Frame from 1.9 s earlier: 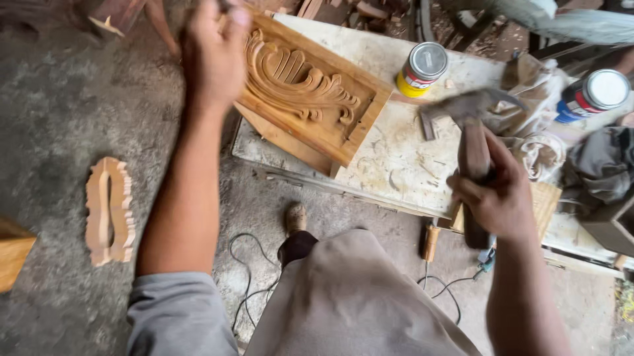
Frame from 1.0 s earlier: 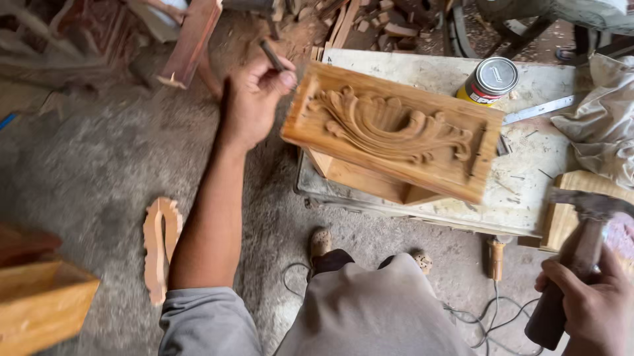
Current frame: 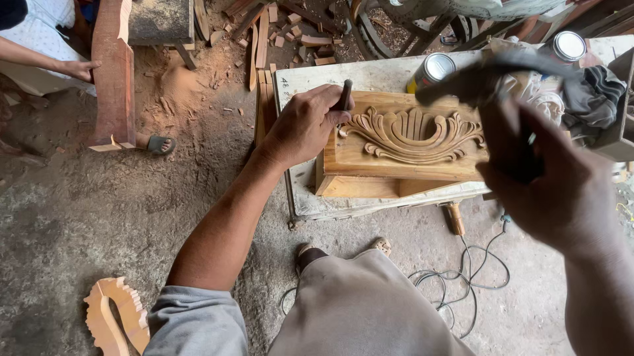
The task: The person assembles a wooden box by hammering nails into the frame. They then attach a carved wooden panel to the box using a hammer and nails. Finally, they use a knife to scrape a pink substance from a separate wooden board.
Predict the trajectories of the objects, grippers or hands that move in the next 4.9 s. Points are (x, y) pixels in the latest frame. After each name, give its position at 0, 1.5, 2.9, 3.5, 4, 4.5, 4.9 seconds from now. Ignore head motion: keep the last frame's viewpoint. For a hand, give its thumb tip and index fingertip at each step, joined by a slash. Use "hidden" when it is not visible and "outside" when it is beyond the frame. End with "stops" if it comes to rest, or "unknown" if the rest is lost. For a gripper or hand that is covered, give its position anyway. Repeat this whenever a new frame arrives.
claw hammer: (507, 124) (416, 76) (444, 153) (541, 52) (418, 67) (473, 76) (474, 166)
metal nail punch: (345, 97) (344, 106) (340, 71) (346, 79) (346, 89) (334, 86) (341, 110)
left hand: (350, 113)/(347, 110) (353, 111)/(349, 110) (350, 83)/(347, 84) (353, 95)/(348, 89) (356, 99)/(352, 92) (341, 97)/(339, 97) (350, 123)/(347, 123)
right hand: (484, 159)/(509, 104) (427, 122)/(414, 71) (449, 183)/(449, 126) (502, 73)/(513, 64) (435, 90)/(421, 43) (475, 103)/(475, 43) (473, 193)/(483, 141)

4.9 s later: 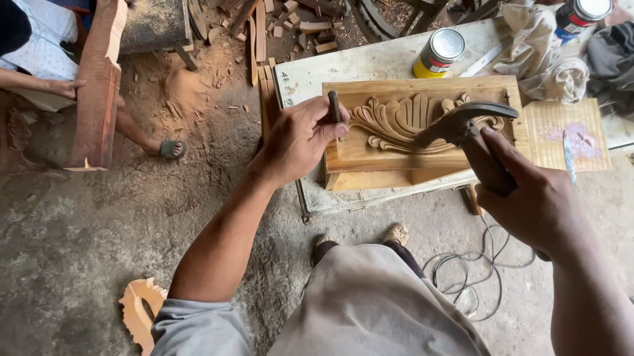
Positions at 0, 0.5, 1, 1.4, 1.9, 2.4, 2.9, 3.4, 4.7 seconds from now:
claw hammer: (482, 160) (507, 126) (481, 32) (450, 66) (423, 95) (556, 246) (503, 210) (467, 194) (483, 151)
metal nail punch: (336, 111) (340, 124) (345, 124) (344, 118) (335, 115) (309, 108) (341, 149) (288, 132) (460, 210)
wooden box with carved front panel: (421, 127) (421, 127) (421, 127) (421, 127) (421, 127) (424, 138) (409, 131) (365, 136) (335, 184)
left hand: (346, 124)/(343, 124) (349, 137)/(344, 132) (348, 138)/(346, 131) (350, 136)/(348, 133) (341, 130)/(336, 127) (323, 125)/(321, 122) (314, 156)/(317, 152) (292, 143)/(276, 146) (453, 224)/(450, 219)
right hand: (483, 189)/(491, 133) (492, 170)/(514, 97) (488, 123)/(486, 57) (478, 113)/(477, 49) (454, 136)/(435, 70) (522, 248)/(537, 237) (487, 221)/(494, 201) (460, 210)/(459, 186) (461, 169)/(465, 153)

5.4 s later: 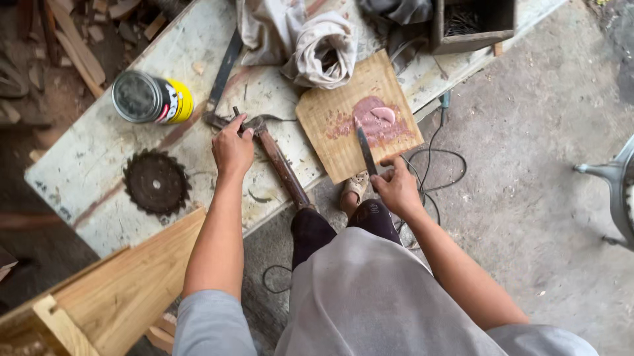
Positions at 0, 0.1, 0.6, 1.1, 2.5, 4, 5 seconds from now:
knife: (367, 153) (367, 160) (403, 180) (413, 163) (390, 175) (398, 187) (382, 199)
left hand: (251, 129)/(244, 113) (255, 125)/(247, 106) (330, 157)/(308, 103) (330, 162)/(307, 107) (326, 162)/(301, 108) (329, 161)/(305, 109) (328, 159)/(307, 110)
right hand: (374, 176)/(384, 166) (375, 186)/(378, 174) (411, 201)/(410, 188) (394, 181)/(404, 163) (376, 196)/(382, 179) (379, 207)/(384, 189) (376, 217)/(377, 200)

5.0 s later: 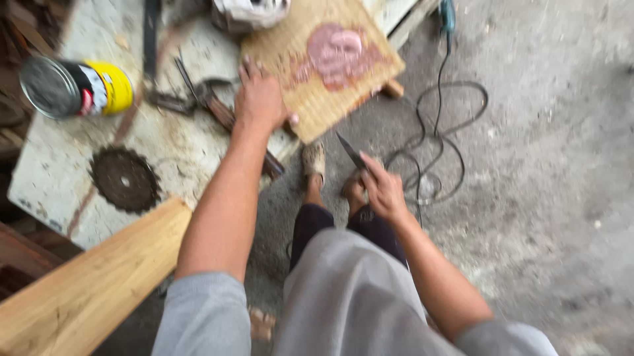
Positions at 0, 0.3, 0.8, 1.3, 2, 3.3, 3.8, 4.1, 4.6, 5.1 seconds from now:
wooden box with carved front panel: (89, 289) (89, 289) (89, 289) (89, 289) (89, 289) (89, 289) (89, 289) (89, 289) (89, 289) outside
knife: (352, 153) (343, 145) (345, 151) (380, 123) (397, 99) (385, 78) (388, 69) (374, 83) (302, 84) (229, 263)
left hand: (297, 115)/(256, 61) (294, 124)/(251, 67) (294, 123)/(250, 64) (293, 122)/(249, 64) (295, 120)/(253, 67) (298, 119)/(253, 60) (298, 102)/(282, 76) (297, 88)/(267, 53) outside outside
right hand: (367, 172)/(363, 152) (351, 162)/(351, 148) (362, 171)/(357, 154) (391, 141)/(387, 124) (401, 126)/(403, 113) (400, 105)/(393, 82) (422, 83)/(386, 64) (384, 103)/(377, 86) (319, 102)/(319, 90) (243, 275)/(237, 260)

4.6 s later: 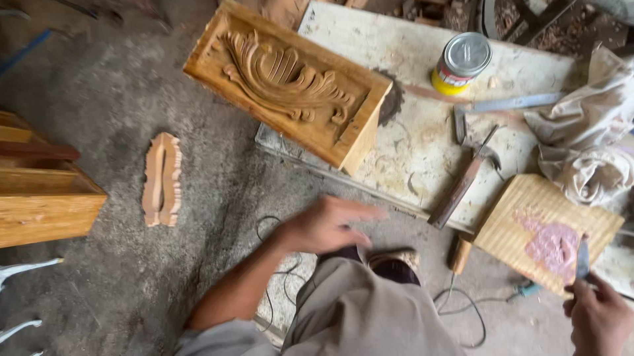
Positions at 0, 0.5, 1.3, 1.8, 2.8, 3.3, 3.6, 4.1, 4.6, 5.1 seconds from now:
wooden box with carved front panel: (290, 87) (369, 97) (362, 145) (381, 154) (379, 151) (376, 141) (371, 136) (373, 133) (374, 138) (375, 147)
knife: (582, 262) (397, 220) hidden hidden hidden hidden hidden hidden hidden hidden
left hand: (364, 246)/(380, 218) (257, 55)/(267, 29) (273, 91)/(310, 63) (309, 101)/(348, 80) (314, 107)/(354, 85) (319, 108)/(358, 88) (324, 106)/(362, 88) (327, 109)/(364, 87) stops
right hand: (574, 279)/(577, 274) (397, 238)/(402, 228) (306, 162)/(308, 158) (320, 140)/(331, 133) (356, 99)/(368, 79) (310, 180)/(313, 172) (301, 184)/(303, 182) (304, 178)/(310, 170) (304, 188)/(306, 182) (308, 158)/(314, 151)

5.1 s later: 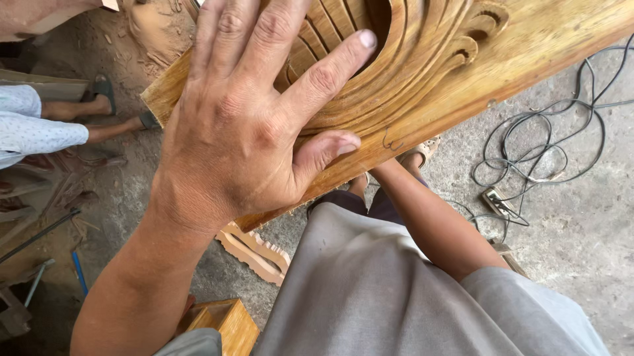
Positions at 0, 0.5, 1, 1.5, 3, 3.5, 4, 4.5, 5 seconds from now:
wooden box with carved front panel: (371, 44) (365, 46) (366, 51) (368, 56) (393, 62) (414, 66) (431, 52) (424, 61) (426, 64)
left hand: (367, 139)/(367, 39) (359, 141)/(362, 38) (366, 142)/(371, 38) (362, 146)/(361, 44) (397, 142)/(397, 33) (397, 154)/(401, 55) (418, 151)/(417, 51) (412, 152)/(411, 55) (413, 157)/(415, 58)
right hand: (329, 137)/(324, 125) (329, 137)/(326, 119) (365, 73)/(339, 48) (391, 51)/(356, 22) (387, 62)/(356, 13) (413, 121)/(422, 101) (432, 108)/(442, 92) (421, 101)/(431, 87) (415, 91)/(426, 65)

